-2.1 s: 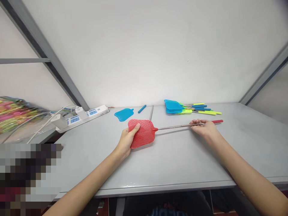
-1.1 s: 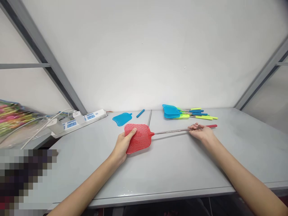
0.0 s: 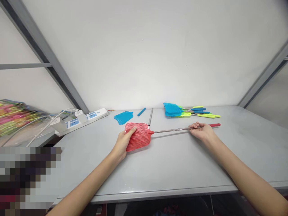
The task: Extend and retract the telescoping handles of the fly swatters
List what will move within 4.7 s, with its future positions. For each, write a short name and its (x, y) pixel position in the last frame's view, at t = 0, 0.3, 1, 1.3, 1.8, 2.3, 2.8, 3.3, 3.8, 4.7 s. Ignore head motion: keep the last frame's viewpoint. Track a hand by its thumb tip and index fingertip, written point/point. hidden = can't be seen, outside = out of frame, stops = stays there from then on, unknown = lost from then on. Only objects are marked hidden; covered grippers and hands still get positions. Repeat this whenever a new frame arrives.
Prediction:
left hand: (138, 127)/(140, 130) (138, 128)/(140, 130) (138, 129)/(141, 132) (137, 130)/(139, 133) (137, 130)/(139, 133) (140, 131)/(140, 134) (141, 131)/(141, 135) (139, 129)/(145, 130) (131, 121)/(145, 129) (137, 127)/(138, 129)
right hand: (197, 125)/(200, 124) (197, 125)/(201, 123) (199, 124)/(205, 126) (199, 126)/(203, 129) (198, 128)/(203, 131) (198, 129)/(202, 131) (197, 129)/(200, 131) (196, 125)/(200, 126) (195, 125)/(199, 126) (194, 125)/(198, 125)

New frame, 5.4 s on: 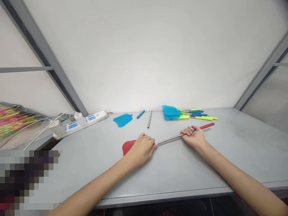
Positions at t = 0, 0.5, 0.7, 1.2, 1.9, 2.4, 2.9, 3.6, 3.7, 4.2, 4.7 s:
red telescoping fly swatter: (169, 140) (168, 139) (168, 141) (169, 144) (166, 140) (167, 138) (169, 139) (170, 136) (170, 137) (174, 132) (176, 133)
left hand: (157, 144)/(154, 151) (156, 142)/(151, 151) (156, 143)/(149, 150) (159, 146)/(155, 155) (156, 144)/(151, 152) (157, 145)/(153, 147) (157, 145)/(155, 148) (148, 141)/(155, 133) (145, 142)/(155, 133) (138, 143)/(153, 129) (134, 141)/(148, 128)
right hand: (190, 127)/(194, 131) (190, 128)/(195, 135) (189, 128)/(194, 136) (185, 131)/(190, 139) (180, 128)/(184, 131) (171, 132)/(169, 138) (167, 135)/(167, 145) (168, 134)/(168, 141) (167, 134)/(167, 142) (172, 131)/(171, 136) (172, 132)/(173, 136)

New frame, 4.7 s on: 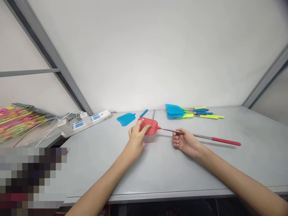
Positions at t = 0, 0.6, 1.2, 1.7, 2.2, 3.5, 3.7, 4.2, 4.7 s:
red telescoping fly swatter: (179, 132) (181, 131) (181, 132) (177, 135) (174, 140) stops
left hand: (137, 139)/(150, 127) (133, 139)/(145, 123) (140, 138)/(151, 127) (161, 147)/(161, 137) (159, 145)/(155, 152) (159, 147)/(153, 154) (159, 147)/(153, 154) (159, 146)/(153, 154) (160, 147)/(153, 152)
right hand: (175, 130)/(176, 134) (176, 130)/(177, 134) (175, 130)/(175, 135) (172, 133)/(172, 140) (170, 137)/(179, 146) (169, 138)/(176, 152) (169, 138)/(176, 153) (169, 138)/(175, 152) (170, 136)/(178, 145)

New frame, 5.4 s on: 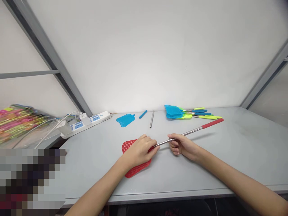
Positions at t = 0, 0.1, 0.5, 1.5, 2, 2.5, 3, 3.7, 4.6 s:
left hand: (159, 147)/(153, 153) (157, 147)/(154, 152) (157, 146)/(153, 153) (151, 144)/(145, 152) (153, 144)/(147, 152) (155, 146)/(153, 154) (158, 148)/(157, 156) (159, 150)/(158, 156) (143, 128)/(142, 124)
right hand: (169, 135)/(178, 143) (170, 135)/(178, 143) (171, 132)/(181, 140) (175, 134)/(183, 143) (175, 135)/(182, 147) (173, 137)/(178, 154) (170, 140)/(176, 160) (168, 141)/(170, 162) (172, 133)/(173, 143)

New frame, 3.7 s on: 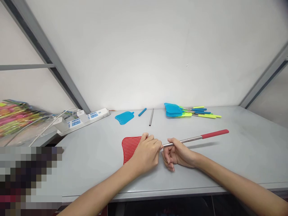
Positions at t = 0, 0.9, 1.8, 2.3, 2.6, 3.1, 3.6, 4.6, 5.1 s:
red telescoping fly swatter: (174, 143) (176, 134) (178, 135) (179, 137) (179, 137) (179, 130) (175, 127) (174, 133) (175, 133)
left hand: (158, 148)/(158, 154) (142, 126)/(141, 121) (150, 133)/(152, 133) (155, 135)/(155, 138) (154, 133)/(155, 134) (152, 130)/(155, 129) (145, 126)/(151, 127) (144, 126)/(157, 128) (146, 127)/(159, 130)
right hand: (167, 140)/(170, 160) (172, 131)/(173, 142) (176, 132)/(183, 145) (178, 133)/(185, 146) (176, 132)/(183, 145) (177, 125)/(175, 134) (194, 120)/(191, 119) (203, 124)/(208, 122) (204, 124)/(208, 122)

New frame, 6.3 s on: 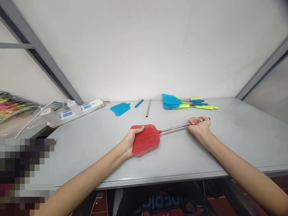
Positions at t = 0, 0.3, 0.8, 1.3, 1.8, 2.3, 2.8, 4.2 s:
red telescoping fly swatter: (171, 129) (171, 130) (173, 127) (174, 127) (171, 126) (175, 128) (165, 127) (157, 123)
left hand: (147, 127)/(155, 128) (147, 128)/(155, 129) (148, 126)/(157, 127) (148, 124)/(159, 126) (148, 124)/(157, 124) (154, 127)/(157, 131) (143, 122)/(145, 125) (136, 115)/(133, 114)
right hand: (199, 118)/(202, 123) (197, 119)/(200, 124) (199, 116)/(202, 120) (201, 115)/(204, 119) (199, 114)/(200, 116) (206, 114)/(208, 115) (200, 115)/(204, 120) (191, 116)/(192, 119)

